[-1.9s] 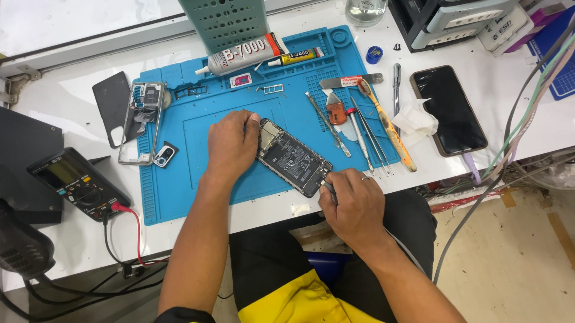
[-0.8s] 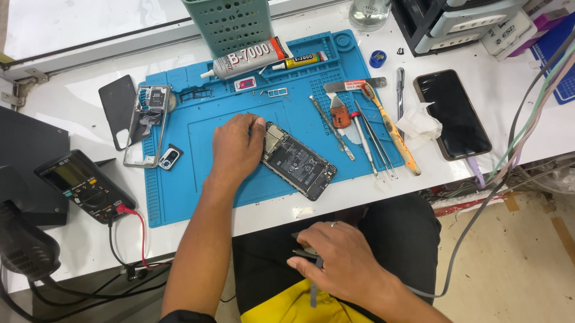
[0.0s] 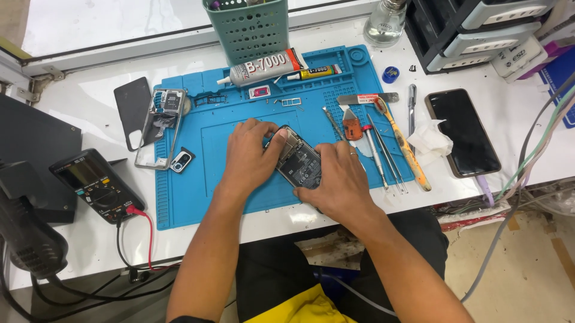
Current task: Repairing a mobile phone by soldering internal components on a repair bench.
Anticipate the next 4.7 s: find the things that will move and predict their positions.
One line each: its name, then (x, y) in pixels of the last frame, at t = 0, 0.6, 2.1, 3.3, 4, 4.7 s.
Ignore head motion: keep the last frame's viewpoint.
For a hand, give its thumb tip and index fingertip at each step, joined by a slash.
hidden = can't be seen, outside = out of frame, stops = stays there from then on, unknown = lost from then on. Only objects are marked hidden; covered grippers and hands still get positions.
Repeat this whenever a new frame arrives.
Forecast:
opened smartphone with exposed battery: (299, 161) (318, 150) (310, 154) (297, 144) stops
left hand: (281, 129)/(279, 132) (321, 156)/(325, 143) (307, 149)/(311, 151) (299, 130)/(301, 142) stops
right hand: (300, 191)/(319, 149) (303, 171)/(335, 142) (304, 183)/(323, 146) (340, 173)/(326, 148) (336, 168)/(327, 149) (339, 167)/(328, 149)

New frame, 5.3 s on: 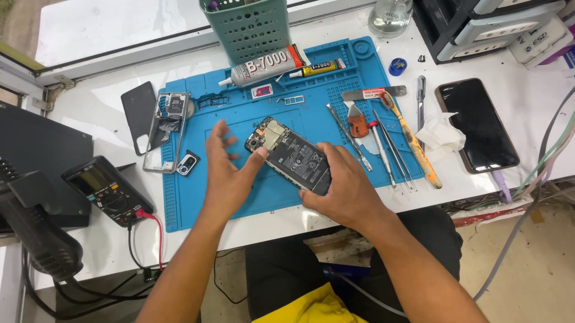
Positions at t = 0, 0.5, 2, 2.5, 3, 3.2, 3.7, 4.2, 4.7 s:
opened smartphone with exposed battery: (291, 157) (294, 170) (302, 162) (300, 162) (284, 167) stops
green and black soldering iron: hidden hidden hidden hidden hidden (501, 141) (426, 151) (418, 158) (417, 160)
left hand: (269, 152)/(234, 123) (295, 202)/(305, 152) (299, 123)/(302, 123) (297, 124)/(295, 124) (311, 166)/(314, 158) (312, 169)/(316, 160) (309, 173)/(314, 163) (306, 175)/(313, 170) (305, 175)/(312, 171)

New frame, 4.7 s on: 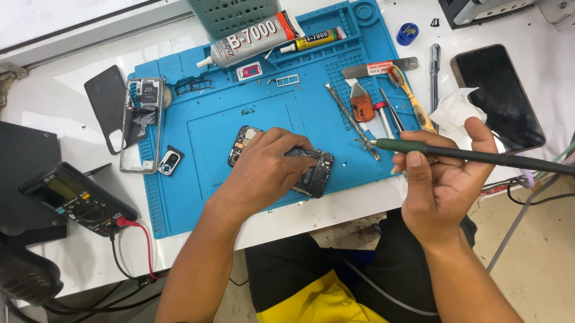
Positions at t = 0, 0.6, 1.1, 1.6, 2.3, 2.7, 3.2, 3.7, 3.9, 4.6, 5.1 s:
green and black soldering iron: (442, 153) (443, 153) (444, 153) (442, 154) (442, 154) (426, 148) (401, 133) (405, 132) (406, 128) (410, 143) (414, 157)
left hand: (306, 169)/(314, 164) (311, 173)/(314, 160) (312, 175)/(315, 159) (312, 176)/(314, 153) (314, 172)/(315, 155) (314, 173)/(316, 155) (318, 210)/(318, 156) (314, 204)/(316, 155) (316, 201)/(316, 149) (314, 196)/(311, 154) (315, 198)/(307, 158)
right hand: (417, 153)/(464, 124) (418, 155)/(465, 124) (418, 156)/(465, 125) (414, 155)/(459, 127) (414, 156)/(458, 127) (402, 155)/(453, 114) (384, 143)/(437, 97) (388, 144)/(443, 99) (389, 138)/(443, 94) (386, 154)/(438, 108) (387, 164)/(443, 121)

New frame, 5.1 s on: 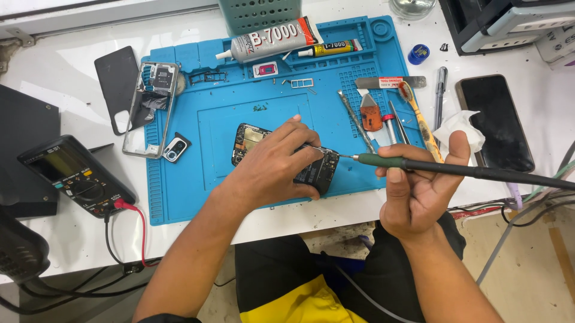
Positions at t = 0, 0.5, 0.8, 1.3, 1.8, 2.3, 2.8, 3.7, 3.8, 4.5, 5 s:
green and black soldering iron: (424, 166) (428, 166) (431, 166) (443, 170) (426, 168) (429, 168) (427, 172) (398, 147) (397, 144) (392, 145) (391, 145)
left hand: (320, 198)/(317, 159) (320, 199)/(316, 157) (320, 191)/(323, 151) (313, 160)/(316, 151) stops
right hand: (398, 171)/(455, 135) (401, 171)/(460, 136) (405, 170)/(462, 137) (419, 175)/(477, 140) (404, 172)/(454, 138) (403, 174)/(453, 140) (401, 177)/(449, 144) (374, 161)/(426, 118) (372, 159)/(421, 117) (366, 159)/(409, 117) (366, 160)/(406, 117)

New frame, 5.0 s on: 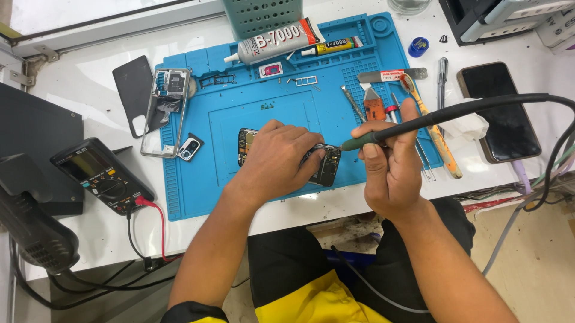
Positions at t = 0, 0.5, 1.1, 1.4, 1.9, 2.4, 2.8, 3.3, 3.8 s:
green and black soldering iron: (394, 131) (393, 134) (401, 142) (401, 144) (400, 143) (403, 148) stops
right hand: (370, 147)/(407, 103) (371, 149)/(400, 104) (378, 153)/(405, 114) (374, 156)/(397, 119) (372, 155)/(393, 118) (369, 160)/(381, 127) (370, 161)/(377, 132) (379, 159)/(392, 130) (378, 161)/(392, 131)

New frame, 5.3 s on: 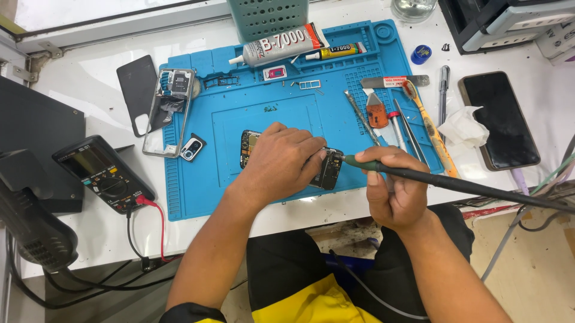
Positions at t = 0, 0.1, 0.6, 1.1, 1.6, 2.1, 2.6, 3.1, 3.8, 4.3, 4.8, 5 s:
green and black soldering iron: (411, 174) (411, 175) (412, 172) (412, 172) (413, 173) (412, 175) (411, 177) (407, 185) (414, 181) (417, 181) (421, 179) (422, 178)
right hand: (373, 173)/(383, 162) (373, 173)/(383, 163) (378, 173)/(388, 163) (379, 173)/(389, 164) (378, 173)/(386, 165) (377, 175)/(386, 169) (378, 175)/(387, 172) (375, 181)/(385, 178) (382, 179)/(393, 176) (386, 179)/(399, 174) (392, 177)/(404, 174) (391, 177)/(405, 172)

